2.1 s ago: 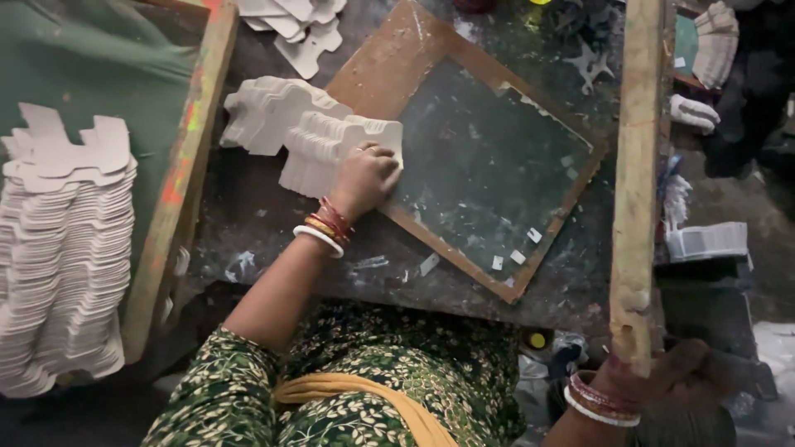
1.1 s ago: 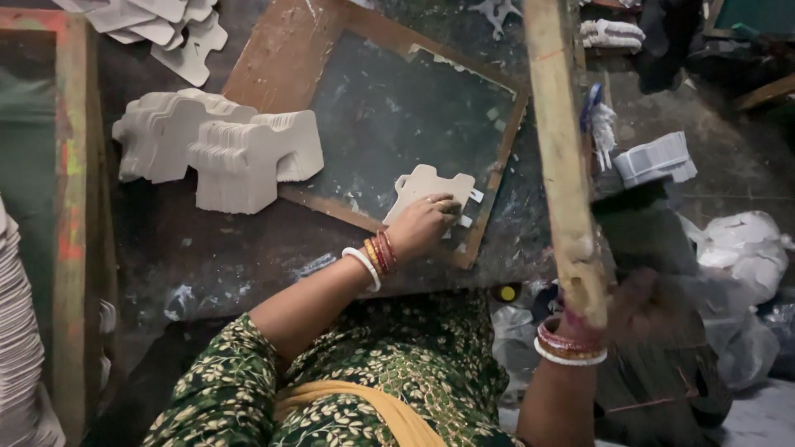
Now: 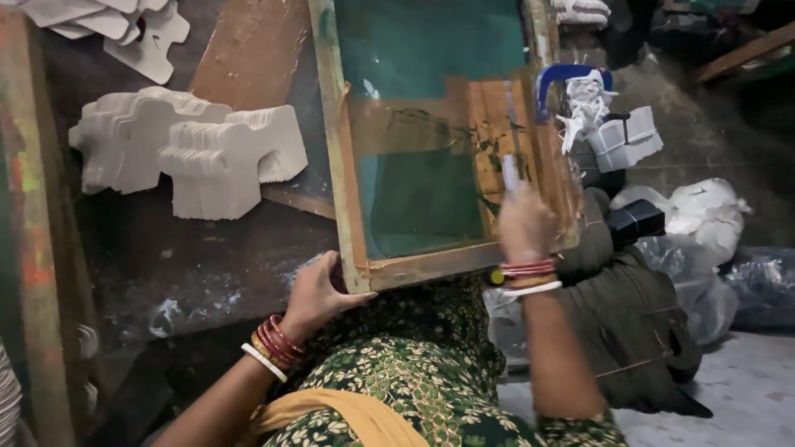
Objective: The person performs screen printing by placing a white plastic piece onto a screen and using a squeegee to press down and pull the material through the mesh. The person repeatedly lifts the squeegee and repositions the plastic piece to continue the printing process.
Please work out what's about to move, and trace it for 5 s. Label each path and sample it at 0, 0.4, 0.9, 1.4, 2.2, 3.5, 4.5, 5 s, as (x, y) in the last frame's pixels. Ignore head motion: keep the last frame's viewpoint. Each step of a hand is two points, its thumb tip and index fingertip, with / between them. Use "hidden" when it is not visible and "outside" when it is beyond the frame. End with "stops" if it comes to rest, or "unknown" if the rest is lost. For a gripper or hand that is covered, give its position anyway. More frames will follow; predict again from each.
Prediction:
wooden screen printing frame with green mesh: (441, 124) (438, 123) (442, 125) (459, 120) (542, 104) (559, 118) (437, 120) (437, 118)
flat squeegee blade: (511, 176) (394, 190) (417, 197) (474, 234) (631, 241) (645, 216) (418, 154) (412, 247)
white die-cut piece: hidden hidden hidden hidden (255, 142) (419, 156) hidden hidden
left hand: (369, 297)/(342, 272) (365, 291)/(336, 265) (359, 300)/(332, 274) (392, 316)/(389, 271) (293, 177)/(287, 155) (437, 190)/(448, 180) (358, 290)/(331, 271) (355, 297)/(332, 275)
right hand: (509, 192)/(517, 193) (402, 199)/(402, 190) (419, 208)/(408, 199) (478, 253)/(486, 239) (582, 260)/(616, 263) (631, 247)/(652, 228) (427, 161)/(424, 154) (423, 263)/(401, 248)

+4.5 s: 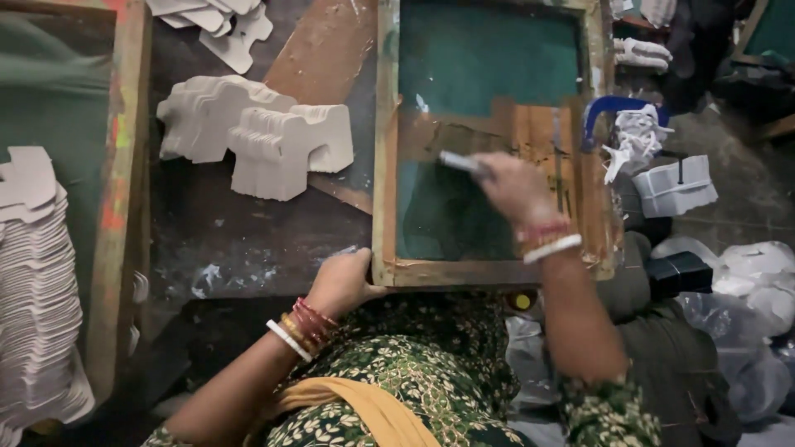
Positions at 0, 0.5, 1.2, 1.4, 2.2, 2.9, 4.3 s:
wooden screen printing frame with green mesh: (489, 134) (490, 132) (606, 119) (627, 114) (618, 150) (578, 139) (569, 114)
flat squeegee blade: (466, 165) (448, 255) (684, 252) (719, 260) (692, 273) (644, 240) (629, 242)
white die-cut piece: hidden hidden (454, 191) (372, 127) hidden hidden hidden
white die-cut piece: hidden hidden (307, 132) (333, 140) (443, 174) (456, 189) (456, 189)
left hand: (387, 290)/(364, 267) (384, 296)/(365, 271) (420, 167)/(421, 162) (364, 116)/(358, 116) (458, 205)/(472, 197) (458, 258)/(477, 247) (415, 183)/(412, 181)
right hand: (474, 173)/(472, 166) (457, 273)/(437, 254) (624, 291)/(673, 286) (655, 297)/(708, 295) (657, 303)/(697, 305) (623, 275)/(666, 267) (616, 275)/(620, 266)

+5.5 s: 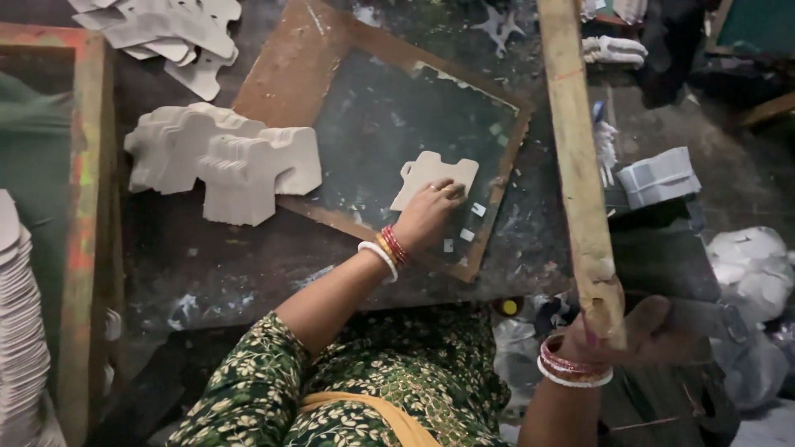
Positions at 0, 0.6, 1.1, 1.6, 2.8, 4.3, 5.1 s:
wooden screen printing frame with green mesh: (576, 149) (553, 147) (462, 146) (466, 149) (572, 129) (467, 141) (464, 143)
flat squeegee blade: (668, 273) (632, 235) (433, 192) (431, 261) (662, 268) (432, 250) (430, 268)
white die-cut piece: (434, 178) (436, 200) hidden hidden hidden hidden hidden
left hand: (450, 216)/(466, 198) (447, 249)/(459, 235) (371, 306)/(349, 285) (367, 310)/(352, 290) (318, 191)/(309, 166) (379, 266)/(380, 263) (373, 309)/(351, 284)
right hand: (662, 298)/(683, 281) (635, 278)/(663, 265) (443, 197)/(443, 192) (434, 275)/(422, 261) (608, 284)/(652, 292) (462, 258)/(456, 245) (439, 295)/(423, 271)

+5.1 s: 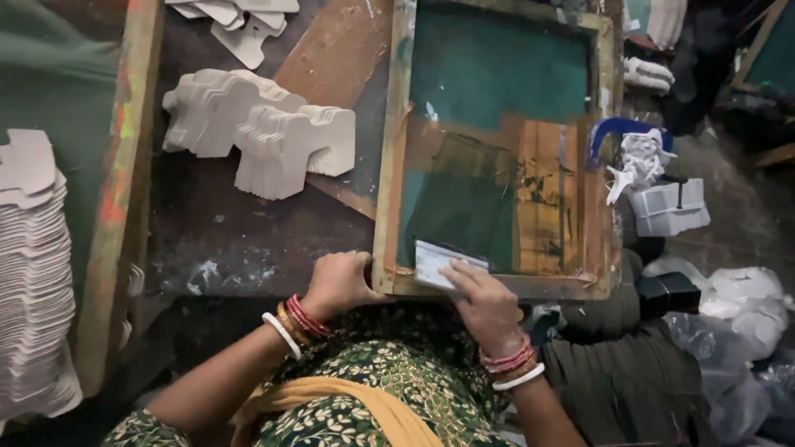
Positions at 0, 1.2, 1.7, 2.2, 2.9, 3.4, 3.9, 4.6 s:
wooden screen printing frame with green mesh: (499, 147) (621, 145) (623, 169) (597, 157) (495, 148) (493, 147) (497, 143) (564, 128)
flat squeegee blade: (450, 267) (692, 292) (689, 292) (659, 260) (522, 194) (461, 176) (449, 260) (616, 251)
white die-cut piece: (318, 134) (316, 135) (466, 188) (458, 199) hidden hidden hidden (459, 197)
left hand: (387, 300)/(367, 272) (347, 167)/(345, 160) (473, 224)/(490, 213) (467, 247)/(477, 240) (383, 300)/(370, 282) (384, 290)/(368, 268) (385, 295)/(368, 270) (431, 172)/(432, 170)
right hand: (455, 294)/(442, 269) (635, 311)/(677, 313) (648, 303)/(677, 315) (663, 301)/(663, 281) (543, 198)/(539, 196) (468, 185)/(469, 177) (454, 273)/(443, 258) (609, 290)/(599, 295)

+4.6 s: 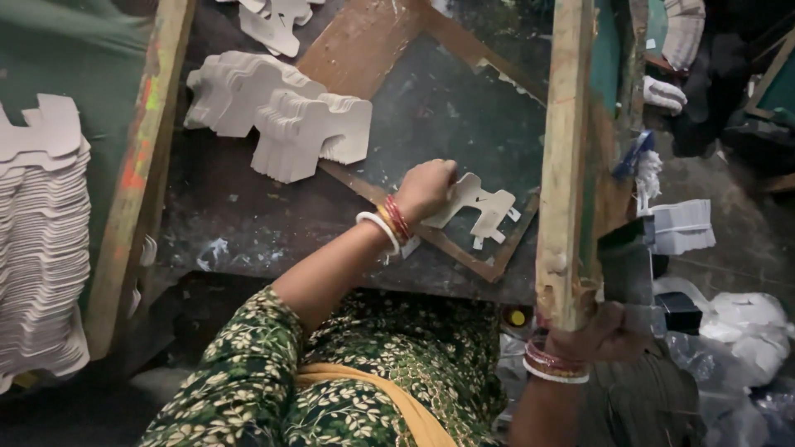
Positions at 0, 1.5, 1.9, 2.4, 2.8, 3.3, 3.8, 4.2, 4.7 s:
wooden screen printing frame with green mesh: (584, 143) (612, 174) (516, 151) (516, 156) (546, 143) (634, 146) (648, 151) (633, 183) (608, 174)
flat squeegee blade: (627, 267) (666, 278) (467, 227) (466, 233) (541, 255) (699, 285) (714, 293) (695, 309) (667, 273)
white die-cut piece: (333, 123) (466, 208) (461, 207) (454, 205) (447, 203) (453, 132) hidden hidden hidden
white die-cut piece: hidden hidden hidden hidden hidden (328, 122) (350, 146) (473, 187) (461, 205)
left hand: (448, 177)/(448, 174) (474, 263)/(483, 254) (410, 270)/(396, 259) (383, 294)/(370, 270) (433, 309)/(443, 272) (428, 134)/(420, 130) (372, 170)/(374, 163) (486, 234)/(499, 218) (467, 240)/(479, 237)
right hand: (619, 304)/(607, 309) (641, 318)/(664, 312) (482, 241)/(483, 228) (469, 252)/(461, 236) (552, 285)/(555, 268) (635, 329)/(681, 320) (657, 325)/(709, 340) (662, 338)/(693, 344) (627, 313)/(663, 315)

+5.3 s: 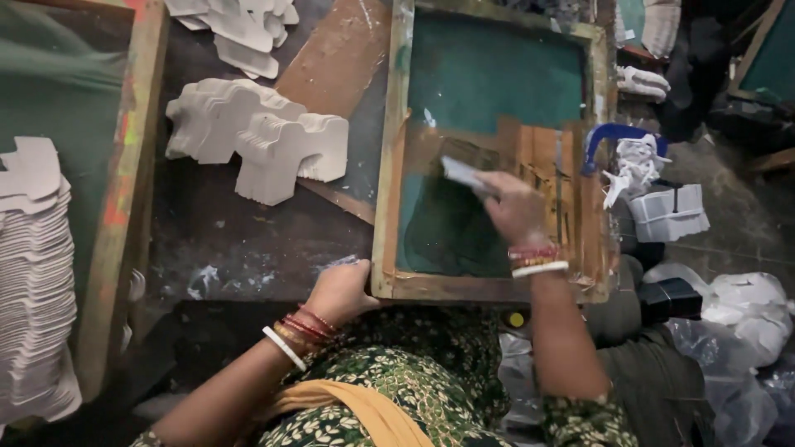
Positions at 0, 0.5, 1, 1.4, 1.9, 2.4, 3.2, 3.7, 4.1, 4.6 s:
wooden screen printing frame with green mesh: (494, 151) (497, 152) (572, 142) (598, 134) (596, 158) (600, 166) (498, 152) (499, 150) (582, 137) (614, 144)
flat squeegee blade: (468, 176) (449, 271) (623, 257) (671, 272) (666, 280) (668, 284) (466, 167) (451, 264) (645, 253) (689, 280)
white die-cut piece: hidden hidden (308, 137) (312, 137) (416, 199) (453, 213) hidden hidden (458, 197) hidden
left hand: (383, 301)/(365, 279) (386, 307)/(370, 279) (434, 190)/(425, 183) (357, 166)/(343, 137) (431, 231)/(443, 223) (463, 256)/(477, 244) (383, 295)/(366, 270) (386, 304)/(367, 272) (422, 183)/(416, 183) (344, 175)/(332, 144)
right hand: (475, 195)/(473, 179) (466, 292)/(451, 271) (621, 295)/(631, 283) (655, 304)/(686, 296) (653, 313)/(671, 306) (662, 319)/(682, 304) (476, 182)/(472, 166) (461, 285)/(453, 266) (603, 291)/(658, 285) (655, 321)/(699, 310)

